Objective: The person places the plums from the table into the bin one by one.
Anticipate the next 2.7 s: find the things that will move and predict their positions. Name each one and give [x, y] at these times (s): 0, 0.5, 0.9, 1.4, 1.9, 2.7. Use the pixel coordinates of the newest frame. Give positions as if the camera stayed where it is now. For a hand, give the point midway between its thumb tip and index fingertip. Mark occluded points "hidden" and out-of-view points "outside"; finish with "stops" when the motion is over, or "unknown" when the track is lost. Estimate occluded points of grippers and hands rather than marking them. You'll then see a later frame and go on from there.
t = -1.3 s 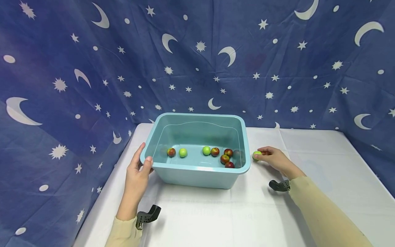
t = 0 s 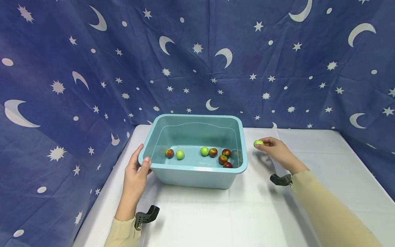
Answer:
green plum: [259, 143] [255, 127] [243, 115] [226, 111] [213, 115] [208, 127]
right hand: [256, 144] [253, 127] [241, 116] [224, 111] [212, 115] [206, 128]

